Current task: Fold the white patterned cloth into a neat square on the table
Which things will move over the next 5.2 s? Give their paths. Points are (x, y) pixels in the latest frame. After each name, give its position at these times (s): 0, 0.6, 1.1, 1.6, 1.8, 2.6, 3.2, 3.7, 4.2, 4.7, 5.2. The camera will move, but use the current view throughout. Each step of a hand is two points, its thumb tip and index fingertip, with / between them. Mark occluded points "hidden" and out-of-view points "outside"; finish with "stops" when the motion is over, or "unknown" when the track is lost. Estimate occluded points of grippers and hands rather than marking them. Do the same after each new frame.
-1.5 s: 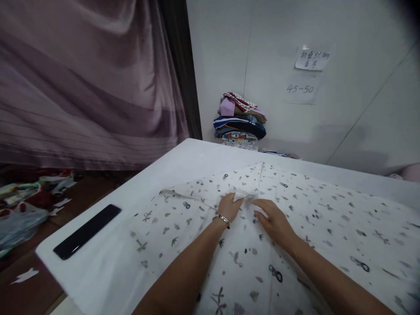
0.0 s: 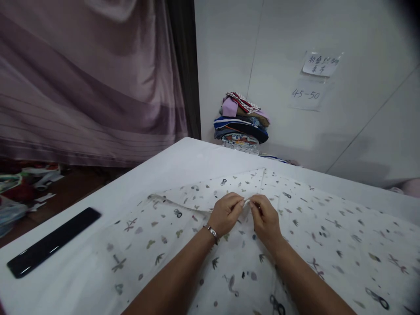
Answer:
white patterned cloth: (253, 249) (245, 252) (243, 234) (242, 231) (239, 232) (247, 247) (295, 238) (298, 232) (283, 228) (278, 266) (265, 307)
left hand: (243, 202)/(248, 206) (243, 206)/(249, 205) (238, 208)/(245, 202) (232, 201)/(236, 199) (217, 196)/(223, 190) (188, 195)/(194, 188) (243, 203)/(245, 199) unknown

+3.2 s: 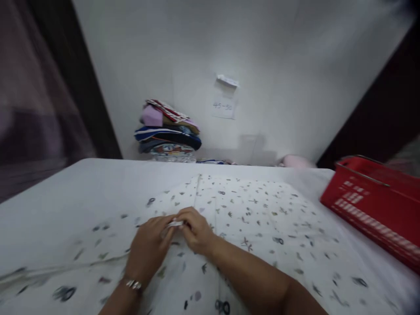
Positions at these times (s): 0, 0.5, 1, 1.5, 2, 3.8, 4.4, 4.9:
white patterned cloth: (226, 236) (231, 228) (221, 230) (223, 270) outside hidden (298, 263) (210, 294)
right hand: (183, 226)/(175, 224) (179, 225)/(174, 220) (176, 234)/(172, 231) (180, 238)/(174, 237) (224, 213)/(221, 211) unknown

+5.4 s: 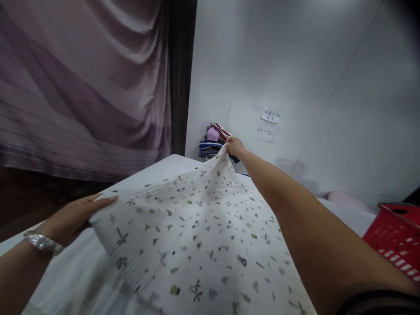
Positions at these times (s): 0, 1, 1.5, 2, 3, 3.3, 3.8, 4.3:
white patterned cloth: (207, 236) (294, 262) (281, 259) (279, 257) (324, 292) (320, 287) (318, 282) (309, 287)
left hand: (121, 198)/(128, 200) outside unknown
right hand: (225, 148)/(224, 143) (346, 206)/(345, 201) (331, 202)/(329, 196) (331, 221)/(332, 213) outside outside outside outside

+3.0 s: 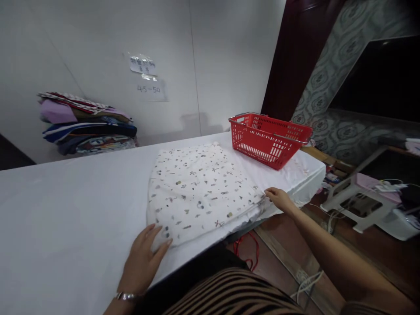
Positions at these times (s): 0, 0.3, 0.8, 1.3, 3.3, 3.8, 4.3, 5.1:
white patterned cloth: (200, 188) (200, 187) (198, 186) (197, 192) hidden (138, 132) (144, 199) (144, 212)
left hand: (166, 240)/(161, 228) (168, 248)/(167, 237) (155, 245)/(159, 237) (150, 249)/(147, 241) unknown
right hand: (265, 192)/(264, 194) (263, 195)/(265, 198) (261, 197)/(260, 196) (261, 201)/(262, 202) unknown

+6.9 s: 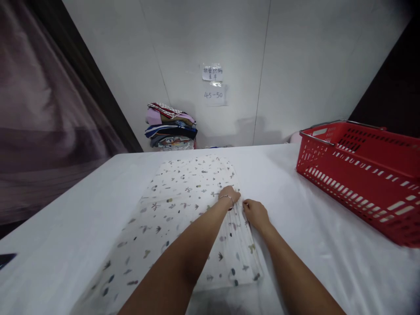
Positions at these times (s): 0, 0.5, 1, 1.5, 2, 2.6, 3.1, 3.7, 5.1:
left hand: (237, 195)/(233, 196) (239, 196)/(238, 196) (240, 193)/(240, 199) (239, 203)/(241, 205) (243, 205)/(240, 206) (240, 207)/(240, 205) (243, 204)/(242, 206) unknown
right hand: (245, 204)/(242, 205) (247, 204)/(243, 205) (248, 206)/(245, 211) (246, 214)/(248, 217) (240, 215)/(245, 218) (244, 208)/(244, 212) stops

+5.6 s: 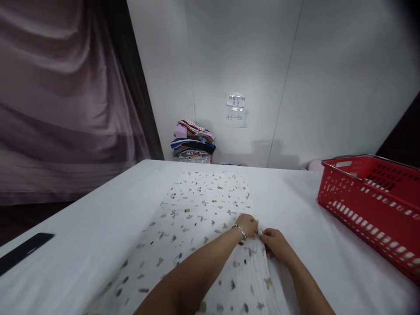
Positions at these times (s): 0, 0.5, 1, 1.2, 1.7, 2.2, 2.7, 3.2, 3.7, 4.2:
white patterned cloth: (197, 232) (201, 227) (202, 216) (203, 215) (203, 213) (203, 216) (203, 213) (204, 212) (203, 213) (205, 217)
left hand: (256, 223)/(257, 229) (222, 210)/(219, 201) stops
right hand: (261, 239)/(261, 240) (258, 227)/(259, 228) (241, 181)/(243, 181) (242, 175)/(240, 179) (247, 178)/(248, 171) (239, 177)/(243, 179) (241, 177)/(244, 178) stops

